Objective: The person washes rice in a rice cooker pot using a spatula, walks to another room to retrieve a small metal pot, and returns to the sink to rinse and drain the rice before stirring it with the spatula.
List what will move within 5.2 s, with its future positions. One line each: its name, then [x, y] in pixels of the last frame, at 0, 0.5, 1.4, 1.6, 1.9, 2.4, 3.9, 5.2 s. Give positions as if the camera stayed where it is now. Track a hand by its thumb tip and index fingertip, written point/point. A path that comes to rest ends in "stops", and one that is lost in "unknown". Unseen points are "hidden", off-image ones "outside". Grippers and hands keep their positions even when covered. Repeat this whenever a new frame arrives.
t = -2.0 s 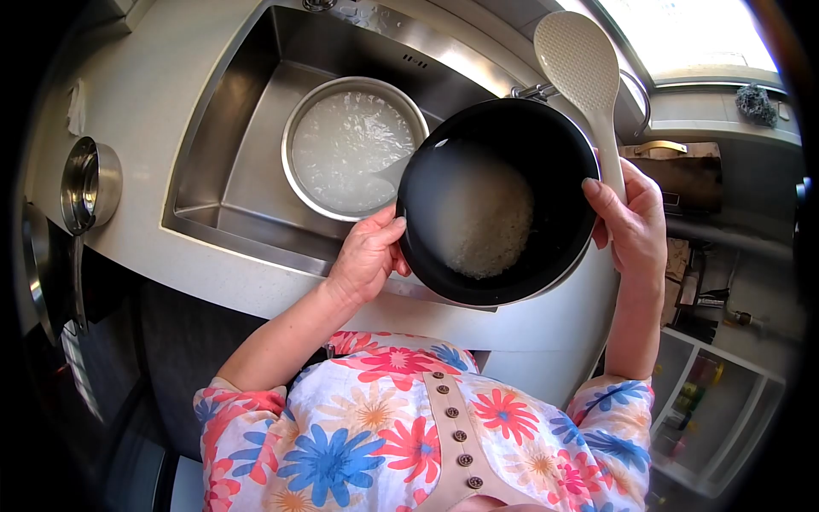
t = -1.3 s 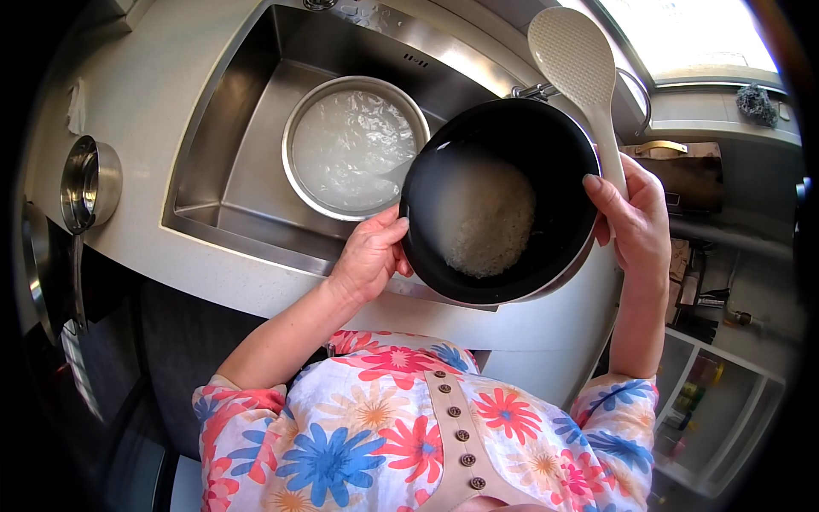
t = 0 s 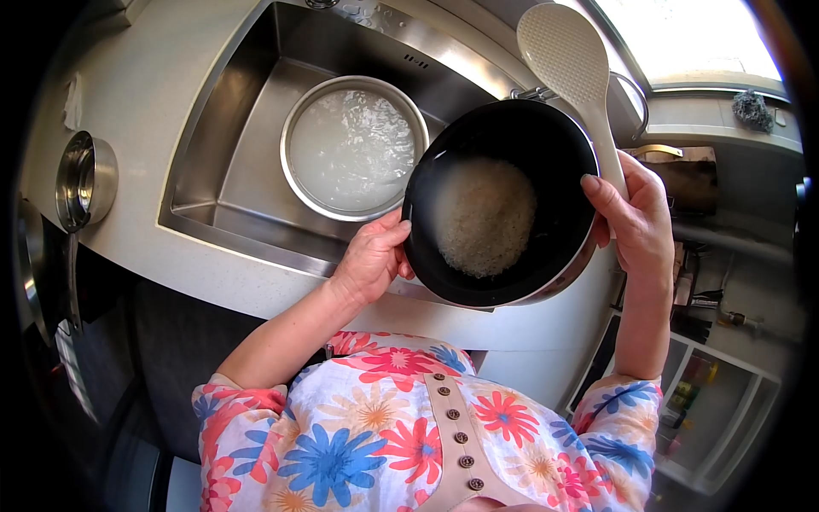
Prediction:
white rice spatula: [576, 79] [567, 76] [555, 69] [551, 66] [545, 62] [541, 61] [522, 53] [515, 50]
right hand: [586, 174]/[580, 169] [584, 172]/[577, 166] [577, 167]/[571, 163] [575, 168]/[570, 163] [572, 167]/[570, 160] [572, 167]/[569, 160] [556, 155]/[555, 153] [553, 143]/[554, 149]

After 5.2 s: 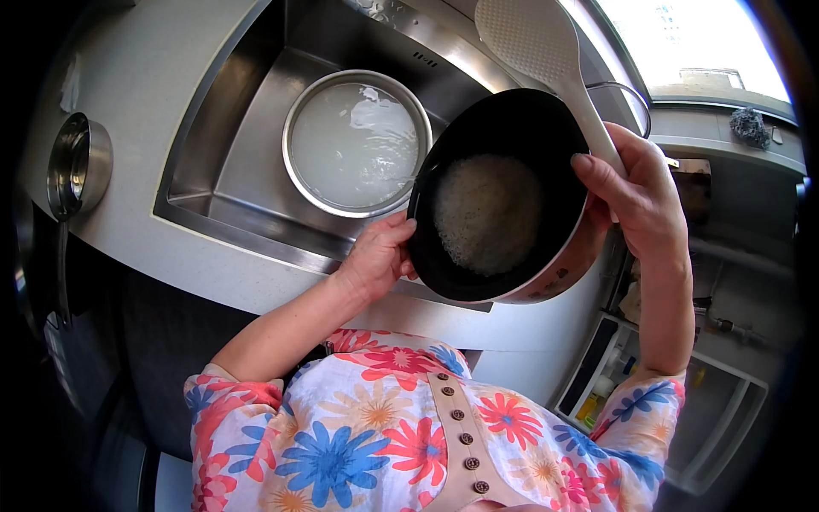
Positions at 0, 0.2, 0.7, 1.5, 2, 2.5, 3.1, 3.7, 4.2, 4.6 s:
white rice spatula: [545, 60] [543, 59] [536, 60] [528, 58] [528, 58] [525, 56] [520, 53] [516, 52] [511, 52] [509, 51]
right hand: [576, 153]/[573, 158] [573, 153]/[569, 155] [569, 153]/[566, 154] [563, 150]/[565, 158] [561, 149]/[563, 157] [559, 148]/[564, 158] [557, 148]/[559, 156] [556, 151]/[556, 153] stops

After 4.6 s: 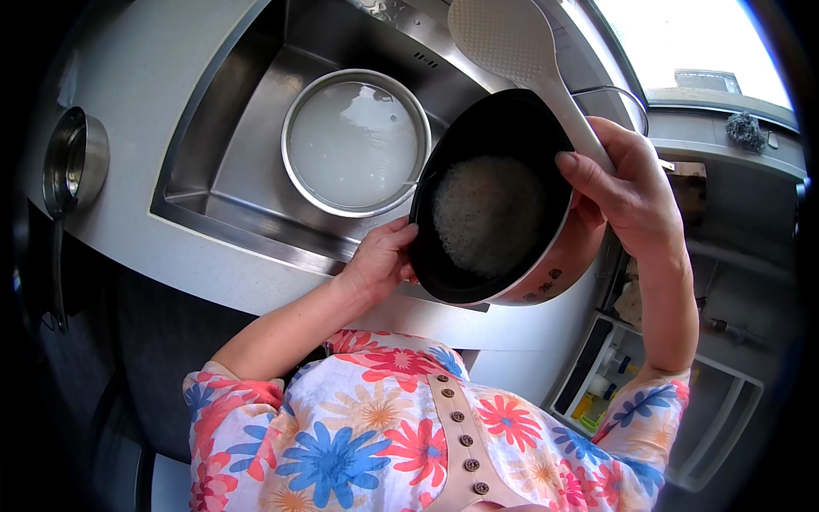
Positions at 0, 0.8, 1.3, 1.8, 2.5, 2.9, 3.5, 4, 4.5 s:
black rice cooker pot: [502, 196] [490, 191] [527, 248] [597, 277] [608, 314] [586, 280] stops
white rice spatula: [521, 58] [584, 89] [606, 256] [626, 310] [631, 350] [618, 317] [611, 308] [613, 280] [600, 266]
white dishcloth: hidden hidden [576, 182] [576, 182] [549, 209] [522, 245] hidden hidden hidden
left hand: [419, 224]/[431, 221] [397, 198]/[409, 200] [520, 233]/[528, 182] [612, 250]/[611, 228] [536, 259]/[533, 257] [507, 286]/[512, 282] [520, 205]/[519, 198] [590, 257]/[588, 235] [597, 251]/[593, 233]
right hand: [560, 156]/[560, 158] [582, 181]/[574, 169] [571, 292]/[567, 281] [598, 322]/[602, 317] [606, 357]/[609, 353] [589, 326]/[596, 324] [593, 334]/[580, 333] [608, 308]/[605, 305] [599, 301]/[598, 298]

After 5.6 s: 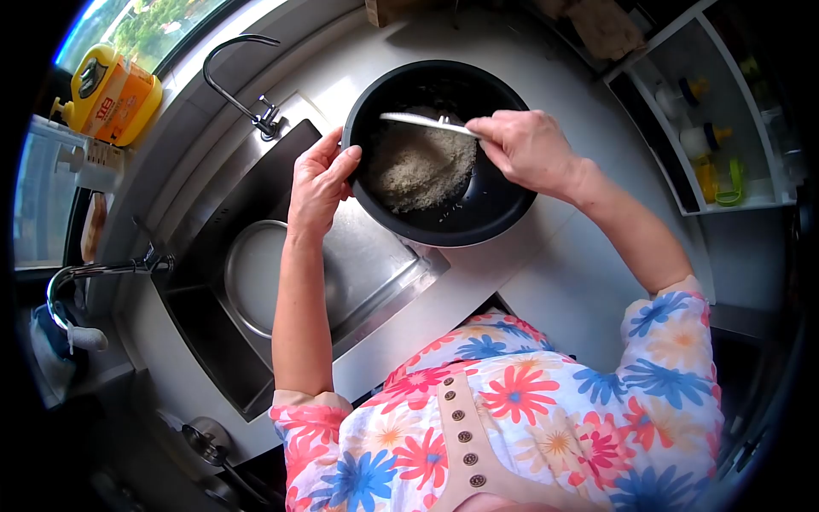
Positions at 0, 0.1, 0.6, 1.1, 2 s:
white rice spatula: [431, 122] [421, 129] [415, 141] [428, 116] [468, 123]
left hand: [360, 145]/[357, 126] [359, 144]/[357, 125] [357, 147]/[356, 129] [359, 144]/[357, 125] [298, 277]/[294, 253]
right hand: [484, 145]/[475, 141] [476, 149]/[464, 143] [465, 152]/[461, 151] [482, 135]/[469, 130] [513, 120]/[502, 115]

